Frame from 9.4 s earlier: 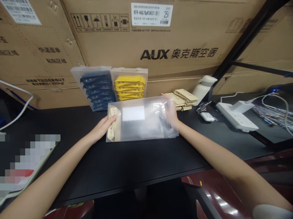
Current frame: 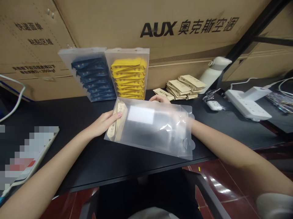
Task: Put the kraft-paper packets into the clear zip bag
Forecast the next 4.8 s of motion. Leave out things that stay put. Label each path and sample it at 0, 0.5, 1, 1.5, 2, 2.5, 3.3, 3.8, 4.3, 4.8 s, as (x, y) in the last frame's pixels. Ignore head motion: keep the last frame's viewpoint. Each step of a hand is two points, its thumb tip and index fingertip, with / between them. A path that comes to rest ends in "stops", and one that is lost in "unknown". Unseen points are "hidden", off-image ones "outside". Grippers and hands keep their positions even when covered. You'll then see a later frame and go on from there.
clear zip bag: (149, 128) (141, 113) (131, 97) (130, 99) (129, 100) (125, 99) stops
kraft-paper packet: hidden hidden (166, 99) (170, 94) (165, 96) (160, 95) stops
left hand: (122, 111)/(126, 116) (114, 105)/(116, 104) (103, 98)/(109, 99) (103, 98)/(106, 99) (102, 99)/(105, 99) (101, 99)/(104, 98) (101, 99)/(103, 98) (101, 100)/(104, 100) (101, 99)/(105, 99) (102, 99)/(106, 99)

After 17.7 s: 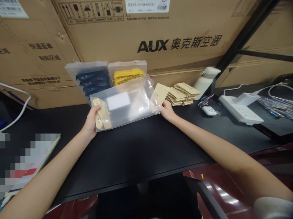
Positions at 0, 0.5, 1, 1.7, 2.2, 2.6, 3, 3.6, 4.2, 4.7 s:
clear zip bag: (125, 104) (121, 104) (122, 108) (133, 116) (159, 141) (158, 137) (136, 119) (124, 112) (116, 108) (116, 109)
kraft-paper packet: (159, 97) (175, 92) (164, 96) (146, 114) (136, 133) (130, 136) (112, 121) (104, 115) (98, 111) (99, 112)
kraft-paper packet: hidden hidden hidden (162, 100) (162, 100) (162, 100) (162, 100) (157, 102) (156, 96) (158, 99)
left hand: (101, 106)/(106, 104) (98, 106)/(102, 105) (101, 106)/(102, 103) (110, 110)/(113, 109) (130, 129)/(130, 123) (131, 130)/(130, 122) (116, 118)/(114, 111) (106, 113)/(106, 110) (100, 111)/(100, 105) (101, 111)/(100, 105)
right hand: (154, 101)/(150, 101) (175, 90)/(170, 91) (162, 94)/(160, 94) (147, 117)/(141, 116) (137, 141)/(144, 151) (137, 139)/(132, 138) (144, 114)/(144, 114) (154, 108)/(154, 99) (159, 99)/(159, 96) (161, 93)/(162, 97)

